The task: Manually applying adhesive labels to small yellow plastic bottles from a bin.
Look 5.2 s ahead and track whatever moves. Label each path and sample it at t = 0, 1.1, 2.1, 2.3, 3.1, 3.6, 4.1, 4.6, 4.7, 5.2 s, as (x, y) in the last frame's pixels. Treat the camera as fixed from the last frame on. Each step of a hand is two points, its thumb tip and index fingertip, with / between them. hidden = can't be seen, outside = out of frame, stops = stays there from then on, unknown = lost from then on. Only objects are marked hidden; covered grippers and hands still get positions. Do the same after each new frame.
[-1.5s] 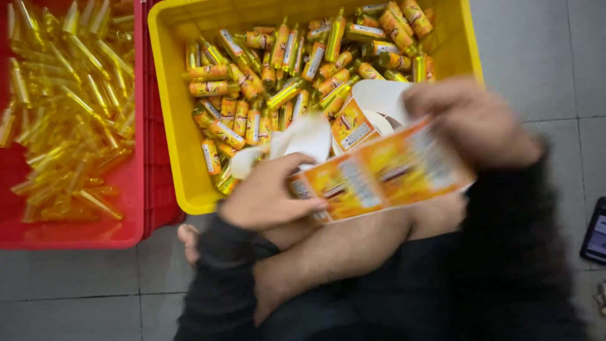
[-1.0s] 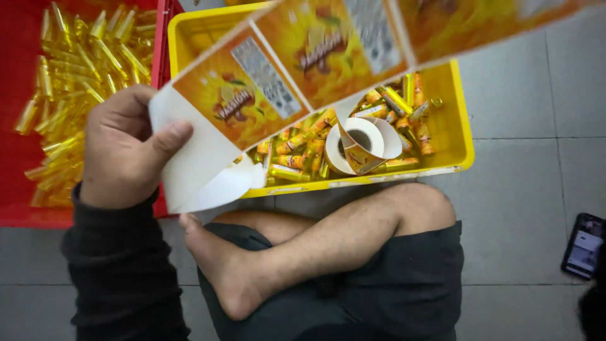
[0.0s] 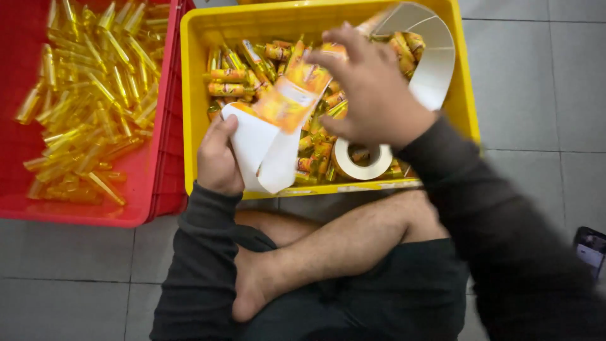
roll of orange labels with white backing strip: (298, 90) (327, 99) (313, 88) (326, 94) (336, 103) (331, 82) stops
orange Passion label: (287, 106) (325, 120) (316, 102) (326, 110) (393, 83) (317, 114) (206, 140) (76, 172) (82, 169) (115, 143)
orange Passion label: (311, 74) (329, 81) (308, 65) (326, 77) (334, 112) (324, 101) stops
left hand: (232, 125)/(245, 107) (311, 155)/(313, 135) (321, 143)/(325, 141) (320, 144)/(326, 138) (292, 163)/(299, 136) (318, 140)/(304, 113) (196, 159)/(178, 138) (66, 190)/(62, 186) (95, 181)/(92, 180) (169, 164)/(150, 153)
right hand: (332, 109)/(315, 52) (359, 71)/(355, 64) (329, 130)/(325, 124) (333, 128)/(332, 120) (413, 77)/(405, 82) (312, 127)/(314, 116) (224, 134)/(225, 139) (85, 158)/(88, 165) (88, 157)/(91, 162) (124, 133)/(121, 138)

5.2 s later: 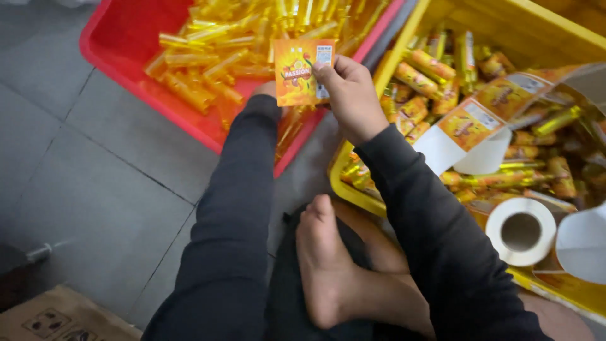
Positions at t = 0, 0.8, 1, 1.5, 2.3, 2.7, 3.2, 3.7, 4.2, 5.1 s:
orange Passion label: (304, 72) outside outside (586, 193) (594, 204) (603, 204) (601, 204) (601, 204) (603, 202) outside
small yellow plastic bottle: hidden (520, 143) (522, 156) (537, 167) (589, 174) (591, 179) stops
left hand: (283, 100)/(267, 80) (511, 157)/(502, 109) (523, 169)/(505, 131) (524, 165)/(533, 135) (584, 178)/(591, 148) (584, 187)/(593, 152) (585, 193)/(594, 151) (586, 199)/(591, 154) (597, 211)/(598, 157) (580, 230)/(598, 161)
right hand: (322, 67)/(310, 69) outside outside (592, 197)/(594, 185) (597, 207)/outside (595, 207)/outside (595, 207)/outside (595, 207)/outside (594, 207)/outside (605, 203)/outside

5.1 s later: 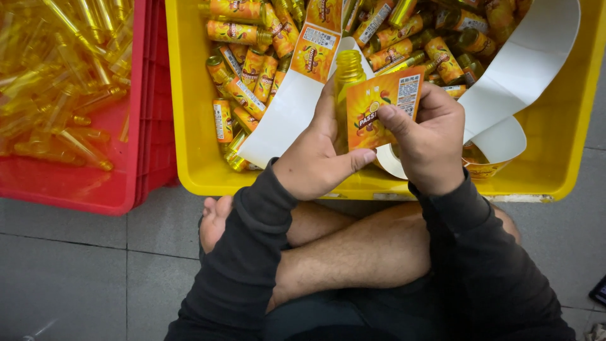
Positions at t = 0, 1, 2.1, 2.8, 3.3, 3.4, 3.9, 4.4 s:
orange Passion label: (381, 110) (356, 121) (338, 108) (331, 116) (331, 100) (334, 100) (329, 100) (327, 101)
small yellow plastic bottle: (349, 98) (335, 110) (317, 99) (308, 106) (315, 95) (320, 93) (316, 94) (313, 96)
left hand: (365, 157)/(348, 73) (322, 104)/(351, 99) (318, 108)/(328, 93) (311, 104)/(329, 94) (326, 123)/(321, 82) (330, 139)/(310, 76) (320, 126)/(308, 75) (319, 128)/(315, 74)
right hand: (385, 114)/(390, 96) (363, 127)/(368, 108) (347, 130)/(356, 119) (345, 135)/(351, 121) (349, 125)/(355, 113) (355, 120)/(360, 110) (347, 124)/(353, 114) (344, 127)/(349, 116)

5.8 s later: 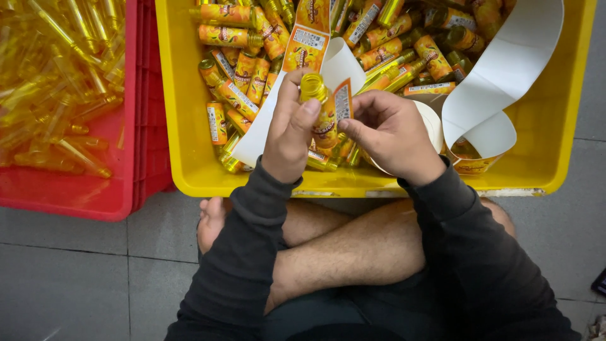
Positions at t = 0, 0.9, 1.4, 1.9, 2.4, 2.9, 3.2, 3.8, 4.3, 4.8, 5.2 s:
orange Passion label: (329, 114) (323, 112) (317, 115) (310, 108) (307, 110) (306, 107) (307, 108) (301, 111) (313, 112) (325, 109) (340, 80)
small yellow plastic bottle: (319, 111) (312, 104) (305, 105) (304, 106) (301, 108) (302, 103) (300, 103) (298, 107) (306, 105) (318, 103) (335, 76)
left hand: (306, 99)/(318, 74) (313, 99)/(316, 85) (315, 94)/(315, 91) (317, 105)/(315, 96) (317, 110)/(311, 94) (311, 108)/(301, 80) (305, 100)/(301, 76) (311, 94)/(305, 88) (315, 99)/(304, 83) (320, 104)/(312, 85) (338, 116)/(315, 60)
right hand: (342, 126)/(345, 116) (338, 132)/(343, 119) (331, 140)/(336, 127) (327, 142)/(331, 131) (327, 143)/(329, 131) (326, 143)/(328, 130) (326, 141)/(328, 129) (328, 143)/(328, 130) (319, 142)/(331, 112) (342, 108)/(337, 89) (365, 87)/(354, 71)

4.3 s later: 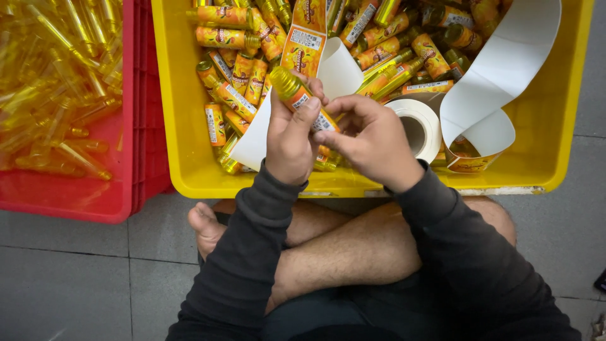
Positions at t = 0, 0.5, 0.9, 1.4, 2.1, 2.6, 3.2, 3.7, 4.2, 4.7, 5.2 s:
roll of orange labels with white backing strip: (307, 27) (307, 27) (307, 27) (315, 38) (357, 37) (340, 34) (322, 47) (320, 49) (328, 47) stops
orange Passion label: (312, 111) (324, 108) (340, 79) (365, 42) hidden hidden hidden hidden hidden hidden hidden
small yellow plastic bottle: (306, 104) (317, 102) (334, 75) (361, 39) hidden hidden hidden hidden hidden hidden hidden
orange Passion label: (301, 51) (301, 51) (301, 51) (312, 61) (360, 61) (345, 59) (336, 81) (502, 34) (180, 141) outside outside
left hand: (314, 98)/(303, 82) (320, 103)/(312, 84) (337, 115)/(314, 59) (309, 116)/(282, 73) (341, 117)/(320, 79) (328, 100)/(328, 90) (320, 109)/(329, 98) (281, 100)/(260, 48) (250, 138)/(218, 112) outside (80, 122)/(82, 113)
right hand: (319, 141)/(330, 112) (342, 108)/(336, 88) (364, 86)/(354, 70) (356, 98)/(373, 58) (363, 75)/(376, 48) (338, 97)/(342, 70) (351, 95)/(345, 84) (520, 40)/(504, 23) (251, 142)/(251, 109) (2, 164)/(19, 166) outside

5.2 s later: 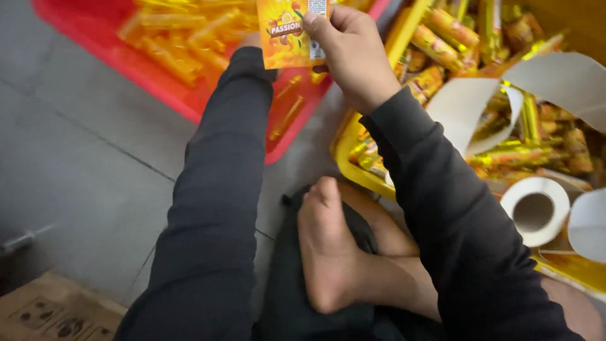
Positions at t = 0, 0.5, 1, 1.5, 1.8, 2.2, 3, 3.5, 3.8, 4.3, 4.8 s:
orange Passion label: (294, 31) (501, 99) outside outside (586, 153) (591, 158) (593, 160) (579, 160) (580, 161) stops
small yellow plastic bottle: hidden (392, 46) (540, 140) (551, 131) (550, 124) (552, 128) (548, 130) (546, 132) (543, 134) (548, 136) (549, 135)
left hand: (271, 51)/(273, 44) (388, 55)/(384, 21) (528, 141)/(540, 117) (545, 142)/(547, 111) (542, 133)/(554, 112) (548, 129)/(560, 115) (547, 125)/(552, 102) (546, 127)/(551, 107) (542, 129)/(547, 109) (550, 131)/(552, 113) (549, 130)/(551, 112)
right hand: (314, 21)/(302, 25) (518, 112)/(506, 90) outside outside (599, 161)/(596, 150) (599, 165)/(601, 149) (601, 164)/(602, 153) (589, 166)/(587, 155) (588, 166)/(592, 156) (592, 165)/(592, 155) (593, 164)/(593, 154)

